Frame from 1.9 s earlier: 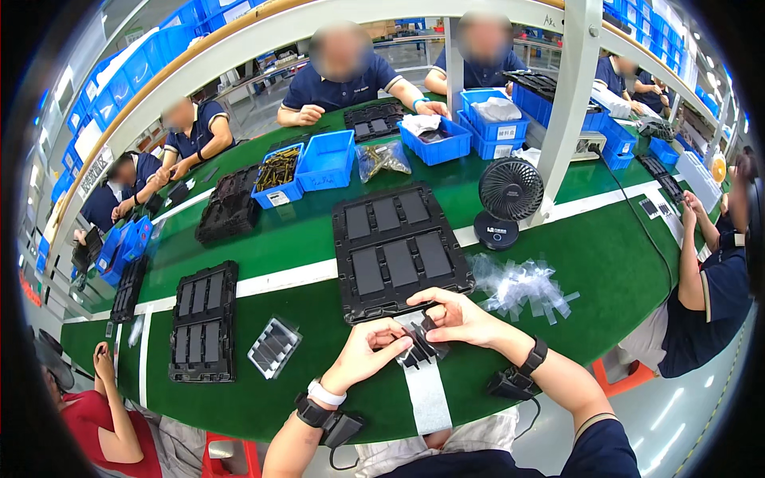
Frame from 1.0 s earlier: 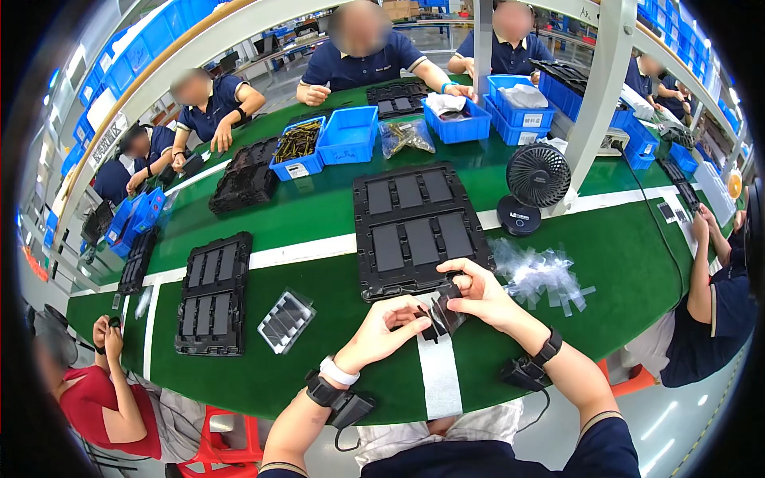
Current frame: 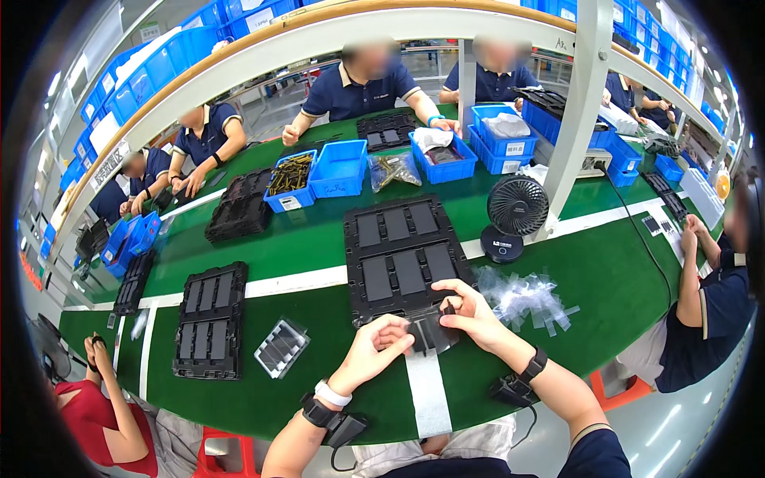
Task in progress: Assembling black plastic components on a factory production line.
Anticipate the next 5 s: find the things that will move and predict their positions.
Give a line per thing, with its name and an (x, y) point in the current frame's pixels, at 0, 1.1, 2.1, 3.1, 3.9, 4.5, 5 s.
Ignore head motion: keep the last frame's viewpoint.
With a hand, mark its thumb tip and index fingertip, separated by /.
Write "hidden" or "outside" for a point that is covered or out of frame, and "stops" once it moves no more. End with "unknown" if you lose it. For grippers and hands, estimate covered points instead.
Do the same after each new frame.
clear film sheet with black strips: (429, 331) (432, 334) (434, 332) (434, 329) (434, 331) (437, 344) (438, 347)
left hand: (410, 338)/(410, 331) (416, 343)/(416, 337) (421, 345)/(423, 342) (420, 341)/(418, 331) (420, 340)/(419, 333) (422, 349)/(425, 343) (423, 355)/(427, 351)
right hand: (440, 323)/(431, 285) (432, 342)/(423, 297) (429, 343)/(417, 307) (428, 345)/(418, 312) (431, 340)/(421, 303) (435, 348)/(419, 308) (437, 356)/(419, 318)

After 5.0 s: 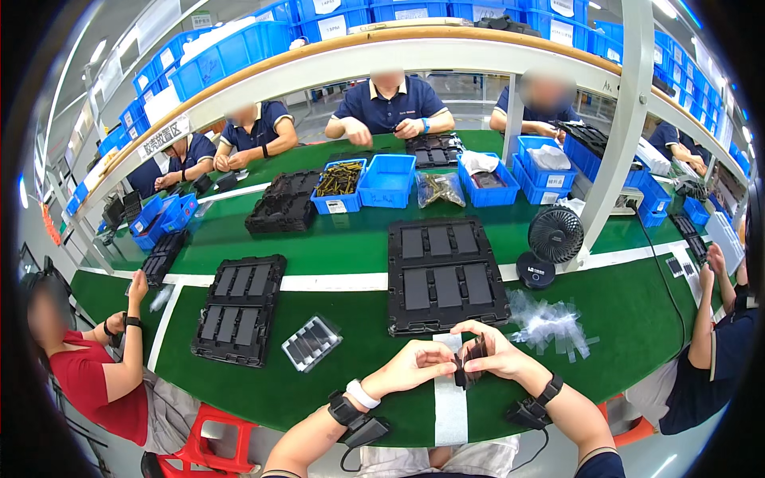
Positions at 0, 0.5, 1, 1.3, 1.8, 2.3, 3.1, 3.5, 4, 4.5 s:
clear film sheet with black strips: (465, 361) (466, 354) (467, 352) (466, 351) (460, 357) (459, 353) (449, 357) (448, 355) stops
left hand: (450, 367)/(453, 363) (450, 362)/(453, 354) (449, 359)/(450, 356) (449, 356)/(448, 356) (445, 357)/(446, 347) (443, 353)/(445, 338) (437, 350)/(431, 337) (437, 351)/(431, 341) (444, 348)/(439, 338) (438, 343)/(436, 330)
right hand: (464, 369)/(451, 332) (464, 359)/(457, 322) (462, 356)/(459, 318) (463, 352)/(463, 310) (488, 319)/(487, 299) (481, 323)/(478, 312) (476, 325)/(473, 318) (469, 336)/(463, 326) (453, 374)/(451, 320) (452, 377)/(451, 319)

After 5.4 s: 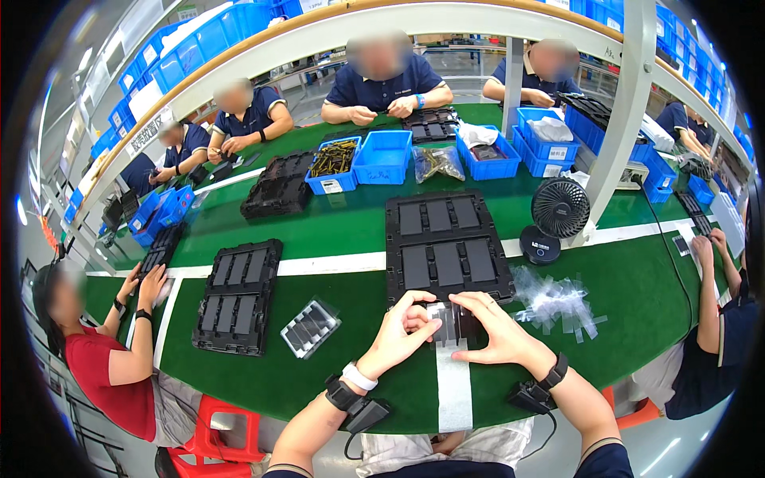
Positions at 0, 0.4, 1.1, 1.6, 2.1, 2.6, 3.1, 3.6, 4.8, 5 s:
clear film sheet with black strips: (451, 324) (451, 324) (454, 332) (452, 337) (451, 338) (450, 340) (447, 334) stops
left hand: (439, 325)/(434, 300) (437, 322)/(432, 297) (441, 332)/(431, 293) (447, 333)/(433, 295) (446, 337)/(443, 315) (447, 338)/(443, 316) (445, 327)/(440, 306) (446, 333)/(445, 312) stops

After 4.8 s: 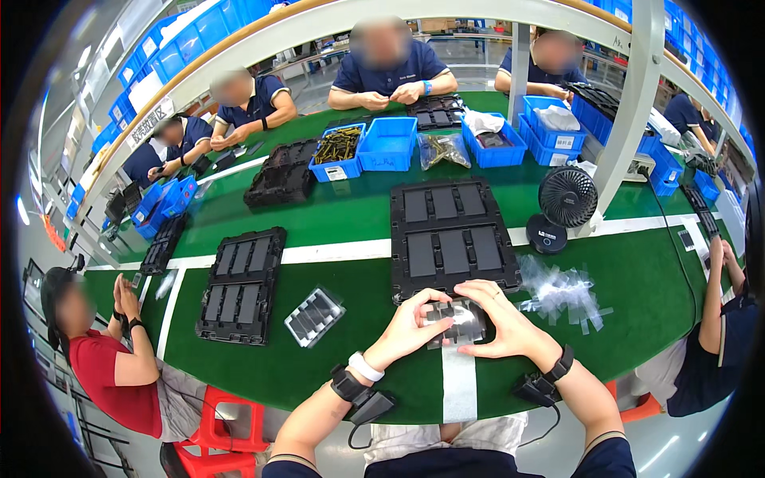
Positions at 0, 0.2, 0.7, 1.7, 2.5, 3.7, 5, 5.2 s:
right hand: (464, 345)/(459, 292) (463, 344)/(460, 287) (462, 346)/(457, 295) (463, 344)/(457, 290) (462, 349)/(457, 293) (461, 346)/(455, 291) (459, 346)/(454, 292) (461, 330)/(460, 279)

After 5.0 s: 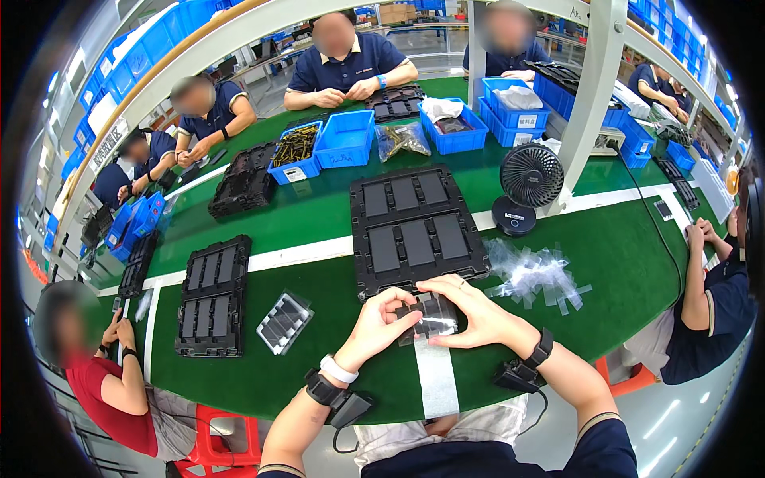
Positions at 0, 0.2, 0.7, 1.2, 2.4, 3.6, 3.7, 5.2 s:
left hand: (418, 315)/(415, 304) (417, 314)/(413, 301) (416, 309)/(416, 304) (423, 318)/(422, 314) (425, 318)/(433, 310) (427, 324)/(430, 304) (427, 324)/(430, 304) (422, 316)/(419, 306)
right hand: (433, 338)/(421, 284) (433, 322)/(427, 270) (437, 312)/(429, 271) (435, 321)/(426, 272) (437, 319)/(430, 268) (438, 318)/(429, 267) (438, 317)/(429, 266) (435, 322)/(428, 277)

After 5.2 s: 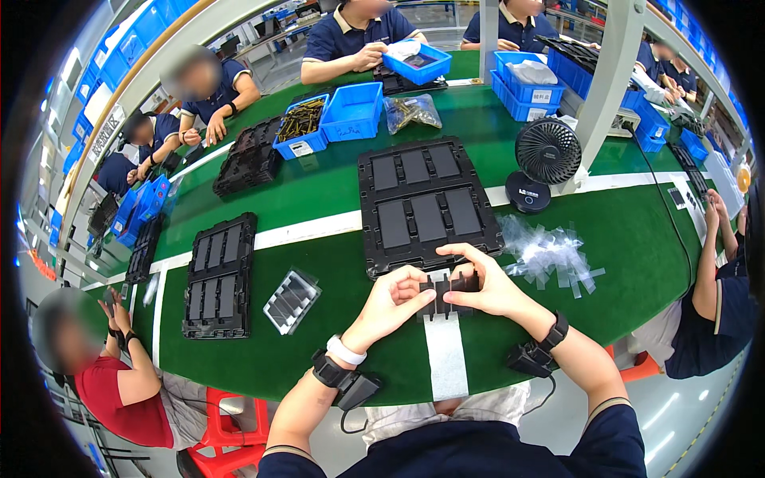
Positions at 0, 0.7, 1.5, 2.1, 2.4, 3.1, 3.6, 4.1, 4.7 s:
clear film sheet with black strips: (445, 292) (445, 320) (437, 321) (437, 321) (437, 321) (437, 321) (437, 321) (436, 324) (435, 330)
black plastic six-slot tray: (220, 276) (220, 276) (226, 270) (200, 249) (259, 195) (429, 204) (425, 200) stops
flat black rectangular panel: (227, 296) (227, 296) (234, 287) (226, 264) (288, 219) (463, 215) (460, 208) (463, 206) (469, 209)
left hand: (432, 294)/(429, 283) (440, 321)/(431, 300) (194, 307)/(184, 319) (142, 272)/(148, 265) (165, 231)/(175, 222) (373, 241)/(351, 259) (376, 245)/(345, 264) (433, 318)/(432, 305) (439, 300)/(437, 296)
right hand: (446, 301)/(439, 253) (472, 257)/(471, 223) (473, 242)/(469, 221) (469, 241)/(465, 223) (472, 238)/(471, 217) (468, 242)/(471, 221) (461, 235)/(469, 212) (471, 227)/(477, 201) (473, 203)/(480, 189)

